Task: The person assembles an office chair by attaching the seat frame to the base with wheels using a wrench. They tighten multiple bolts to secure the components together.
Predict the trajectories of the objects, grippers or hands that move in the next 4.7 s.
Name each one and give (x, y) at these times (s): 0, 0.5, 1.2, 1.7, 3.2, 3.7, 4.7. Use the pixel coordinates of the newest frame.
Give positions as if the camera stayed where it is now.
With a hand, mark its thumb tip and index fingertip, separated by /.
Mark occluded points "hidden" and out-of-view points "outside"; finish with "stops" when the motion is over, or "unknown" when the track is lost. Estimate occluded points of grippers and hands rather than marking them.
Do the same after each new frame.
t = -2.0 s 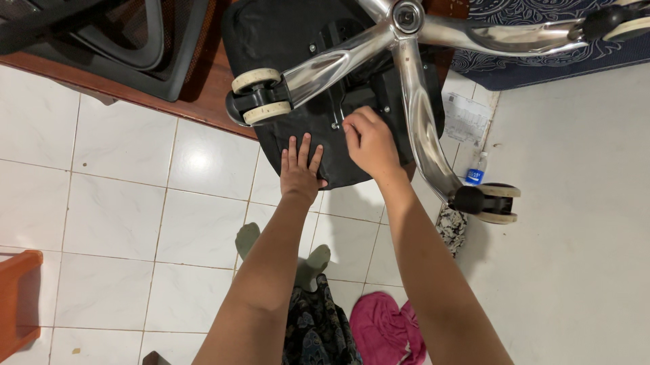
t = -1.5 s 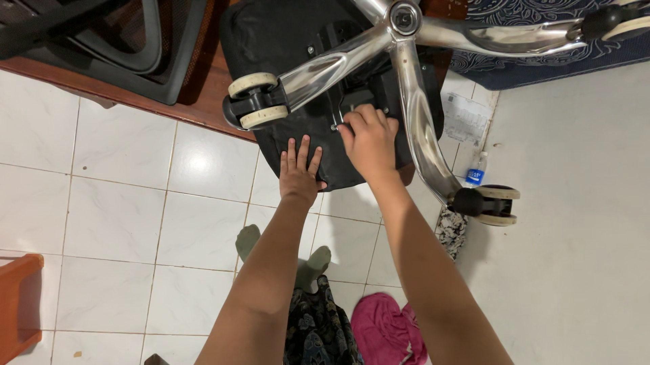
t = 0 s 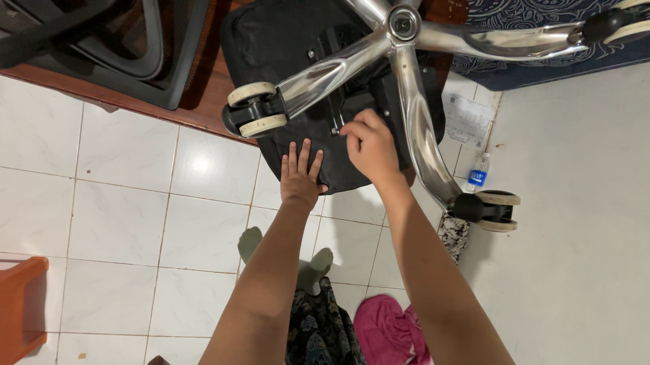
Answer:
right hand: (351, 132)/(345, 130) (349, 128)/(344, 124) (350, 132)/(340, 128) (351, 134)/(348, 128) (349, 130)/(349, 123) (350, 130)/(344, 131) (352, 127)/(351, 113)

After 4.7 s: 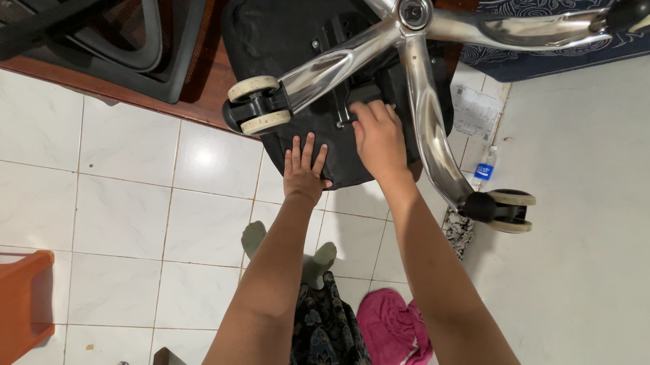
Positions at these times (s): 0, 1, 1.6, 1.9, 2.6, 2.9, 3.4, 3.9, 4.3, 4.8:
hex key wrench: (349, 123) (351, 121) (346, 118) (348, 117) (353, 121) (350, 125) (354, 169) (358, 178) (338, 184) (253, 267)
small metal bolt: (339, 125) (341, 125) (339, 126) (340, 125) (340, 126) (341, 127) (343, 132) (340, 127) (322, 157) (109, 227)
right hand: (355, 124)/(355, 109) (359, 124)/(351, 122) (355, 117)/(351, 107) (353, 121)/(349, 116) (355, 119)/(357, 116) (355, 122)/(352, 117) (373, 155)/(372, 149) (366, 169)/(367, 163) (349, 180)/(351, 175) (271, 236)/(267, 227)

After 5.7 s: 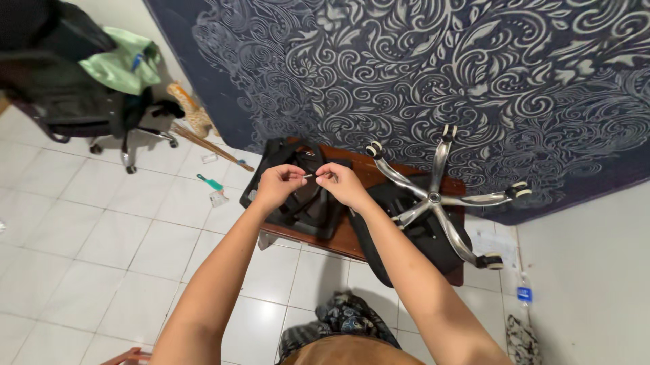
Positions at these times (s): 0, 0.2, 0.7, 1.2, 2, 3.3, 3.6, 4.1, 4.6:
office chair seat with chrome wheeled base: (425, 218) (425, 218) (425, 218) (425, 218) (425, 218) (419, 205) (423, 207) (417, 201) (417, 191)
hex key wrench: (333, 187) (327, 173) (323, 187) (319, 175) (375, 187) (514, 250) (494, 235) (500, 246) (486, 211)
small metal bolt: (309, 176) (306, 163) (303, 166) (316, 169) hidden hidden hidden hidden hidden
left hand: (304, 181)/(303, 174) (303, 169)/(302, 163) (300, 167)/(299, 162) (291, 170)/(289, 167) (332, 164)/(332, 160) (419, 235)/(402, 224) (447, 255)/(429, 241) (423, 266)/(408, 253) (429, 252)/(396, 240)
right hand: (318, 180)/(318, 175) (311, 167)/(311, 163) (307, 171)/(309, 170) (313, 172)/(316, 170) (379, 179)/(378, 176) (522, 257)/(515, 254) (511, 245)/(503, 243) (509, 241)/(503, 243) (465, 217)/(480, 213)

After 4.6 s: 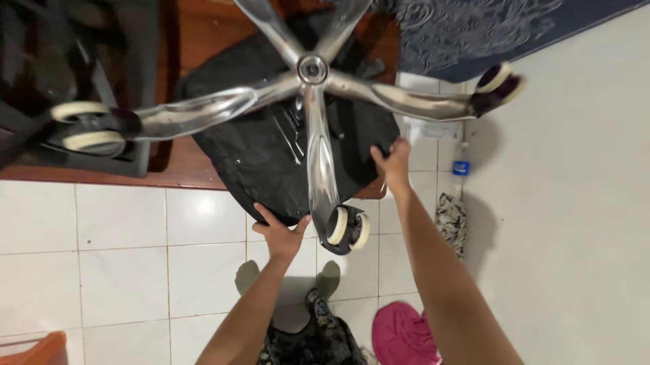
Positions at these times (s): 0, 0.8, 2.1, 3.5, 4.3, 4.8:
office chair seat with chrome wheeled base: (303, 103) (294, 109) (267, 118) (280, 114) (265, 122) (281, 118)
hex key wrench: (402, 137) hidden (335, 249) (314, 186) (310, 183) (293, 176)
left hand: (308, 220)/(254, 208) (267, 223)/(222, 204) (228, 228)/(157, 200) (293, 216)/(268, 195) (221, 185)/(174, 175) (304, 223)/(279, 194)
right hand: (371, 149)/(393, 140) (355, 178)/(373, 169) (341, 247)/(355, 205) (313, 181)/(312, 174) (311, 178)/(311, 177) (303, 178)/(303, 176)

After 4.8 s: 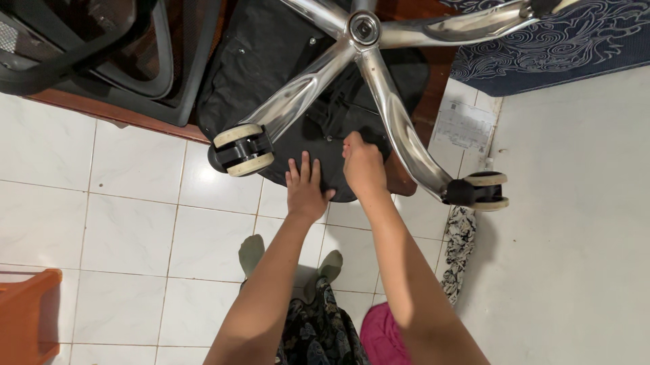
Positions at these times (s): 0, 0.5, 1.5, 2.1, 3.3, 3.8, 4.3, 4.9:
right hand: (348, 145)/(348, 143) (342, 133)/(343, 133) (352, 123)/(350, 139) (346, 121)/(338, 131) (352, 143)/(346, 140) (345, 132)/(344, 123) (337, 138)/(340, 124) (347, 135)/(347, 134)

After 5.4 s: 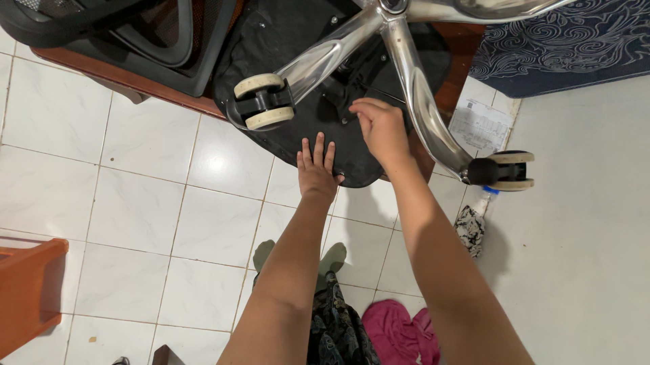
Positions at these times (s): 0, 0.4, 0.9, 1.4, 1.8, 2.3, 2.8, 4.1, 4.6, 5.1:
right hand: (360, 110)/(353, 105) (360, 114)/(366, 98) (354, 119)/(358, 113) (354, 121)/(350, 115) (356, 120)/(368, 111) (359, 115)/(363, 112) (356, 119)/(353, 116) (365, 113)/(361, 100) (367, 124)/(362, 124) (368, 117)/(369, 114)

